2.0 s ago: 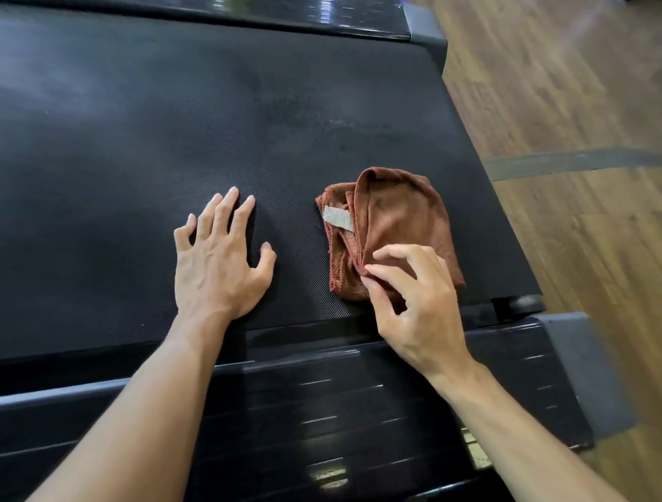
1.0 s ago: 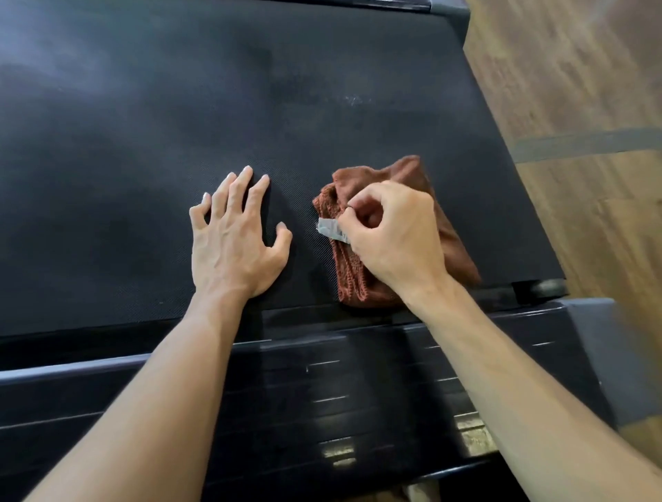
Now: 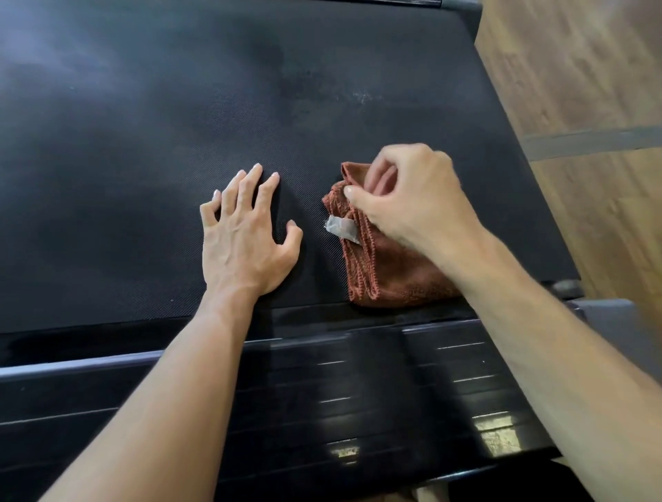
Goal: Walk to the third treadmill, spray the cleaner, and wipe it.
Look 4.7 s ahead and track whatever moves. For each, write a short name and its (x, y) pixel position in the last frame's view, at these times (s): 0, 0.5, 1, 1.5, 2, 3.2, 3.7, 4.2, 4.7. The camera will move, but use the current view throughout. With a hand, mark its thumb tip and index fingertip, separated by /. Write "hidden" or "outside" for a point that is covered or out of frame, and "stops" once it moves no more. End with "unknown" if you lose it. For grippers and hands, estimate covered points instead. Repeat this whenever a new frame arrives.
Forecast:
brown cleaning cloth: (393, 236) (403, 229) (397, 244) (396, 249) (395, 249) (389, 118) (407, 129) (403, 149) (411, 162)
right hand: (344, 189)/(369, 201) (368, 272)/(394, 302) (359, 315)/(382, 325) (367, 236)/(349, 193) (343, 251)/(348, 201) (349, 108)/(366, 91) (380, 118)/(385, 103) (374, 135)/(364, 115) (380, 148)/(374, 122)

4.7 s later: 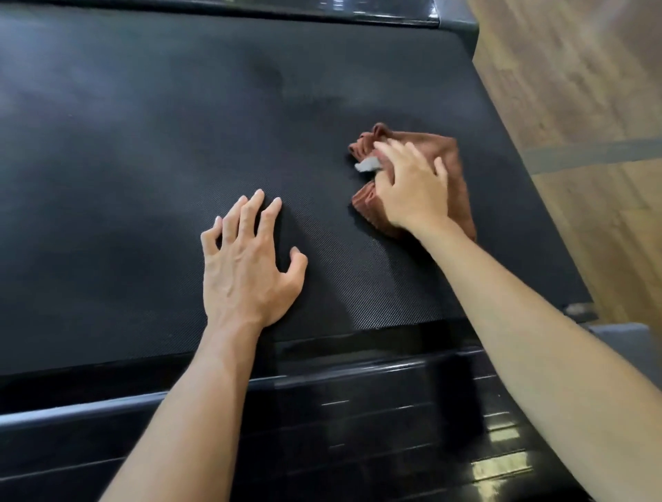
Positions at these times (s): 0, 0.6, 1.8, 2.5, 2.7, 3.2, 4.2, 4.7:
brown cleaning cloth: (415, 183) (450, 174) (487, 188) (494, 163) (482, 149) (458, 135) (381, 174) (322, 124)
right hand: (384, 170)/(377, 144) (421, 160)/(417, 137) (447, 172)/(457, 144) (464, 142)/(476, 122) (446, 135)/(448, 112) (432, 115)/(437, 99) (343, 173)/(333, 146) (285, 119)/(275, 110)

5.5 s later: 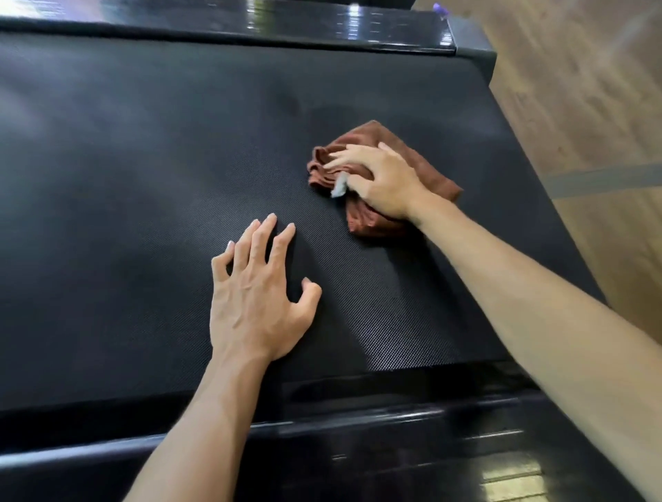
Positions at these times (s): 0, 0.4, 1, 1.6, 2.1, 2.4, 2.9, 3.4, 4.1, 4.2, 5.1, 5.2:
brown cleaning cloth: (381, 180) (359, 135) (391, 136) (436, 139) (471, 167) (419, 155) (468, 145) (498, 159) (469, 149) (432, 139) (377, 162) (396, 186)
right hand: (350, 178)/(326, 170) (326, 121)/(313, 119) (361, 119)/(353, 113) (406, 124)/(416, 103) (440, 150)/(453, 129) (387, 143)/(375, 125) (440, 124)/(438, 110) (472, 133)/(484, 121) (439, 128)/(444, 112) (404, 125)/(401, 108) (341, 158)/(329, 138) (358, 185)/(343, 160)

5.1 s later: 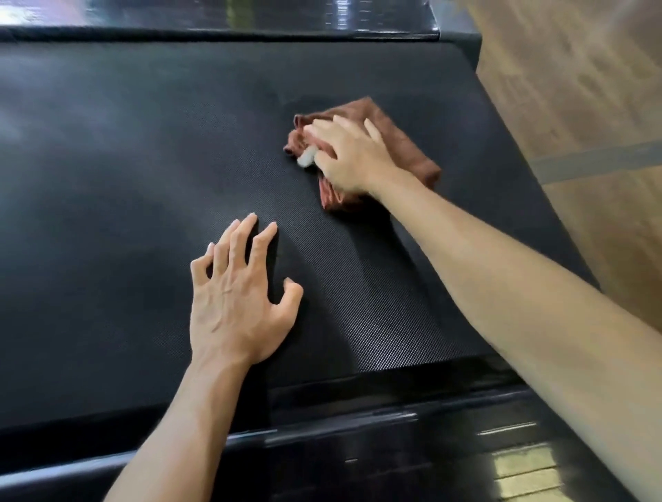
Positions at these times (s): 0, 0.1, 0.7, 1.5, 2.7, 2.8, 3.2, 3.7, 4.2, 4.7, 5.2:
brown cleaning cloth: (359, 154) (379, 178) (330, 150) (341, 160) (367, 122) (341, 123) (398, 160) (350, 155) (410, 217) (407, 207) (331, 96)
left hand: (290, 279)/(271, 228) (289, 278)/(270, 229) (289, 278)/(270, 227) (287, 276)/(268, 226) (288, 273)/(269, 223) (286, 273)/(268, 224) (288, 273)/(269, 224) (287, 272)/(269, 225) (287, 271)/(261, 218) (255, 223)/(227, 179) (208, 194)/(179, 154)
right hand: (320, 152)/(309, 131) (339, 179)/(324, 154) (285, 151)/(278, 130) (305, 159)/(282, 141) (328, 108)/(322, 95) (300, 112)/(292, 104) (358, 150)/(344, 135) (304, 146)/(299, 127) (362, 200)/(365, 169) (363, 190)/(363, 162) (287, 97)/(292, 90)

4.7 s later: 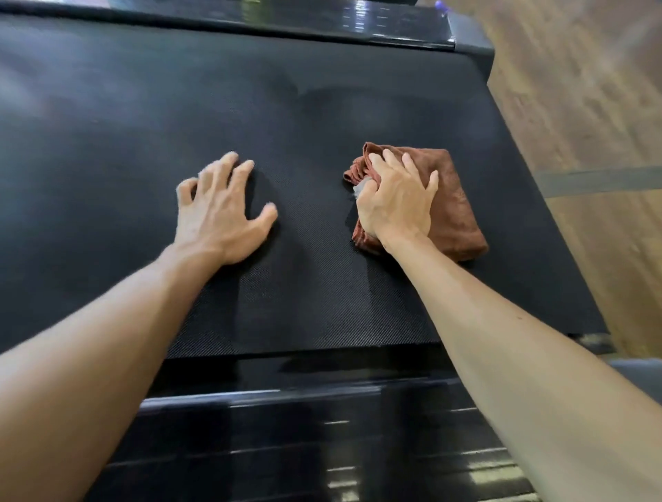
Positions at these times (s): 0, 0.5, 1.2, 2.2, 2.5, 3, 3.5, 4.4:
brown cleaning cloth: (414, 202) (349, 94) (319, 108) (348, 124) (278, 97) (336, 92) (363, 123) (346, 95)
left hand: (272, 203)/(247, 162) (229, 173)/(204, 135) (228, 173)/(205, 137) (228, 171)/(205, 135) (228, 171)/(203, 135) (227, 170)/(198, 134) stops
right hand: (374, 182)/(375, 156) (308, 92)/(313, 86) (273, 102)/(277, 93) (302, 111)/(338, 95) (227, 95)/(258, 71) (286, 92)/(315, 69) (326, 115)/(345, 98) (305, 94)/(324, 77)

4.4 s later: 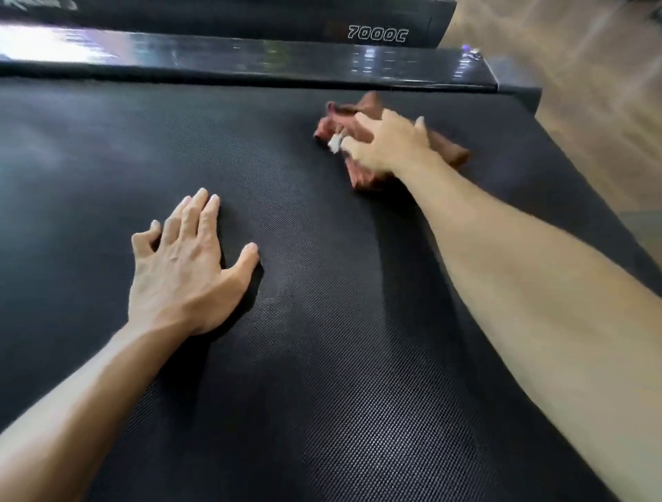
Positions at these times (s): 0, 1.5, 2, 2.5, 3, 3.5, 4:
brown cleaning cloth: (384, 142) (530, 186) (498, 202) (492, 179) (379, 156) (377, 143) (373, 172)
left hand: (252, 240)/(211, 192) (348, 239)/(315, 187) (348, 237)/(313, 187) (350, 238)/(316, 188) (348, 238)/(311, 186) (225, 253)/(180, 195) (227, 252)/(181, 195)
right hand: (338, 143)/(357, 124) (496, 171)/(498, 152) (465, 189)/(468, 162) (461, 172)/(458, 145) (348, 154)/(349, 131) (344, 138)/(355, 121) (339, 168)/(338, 144)

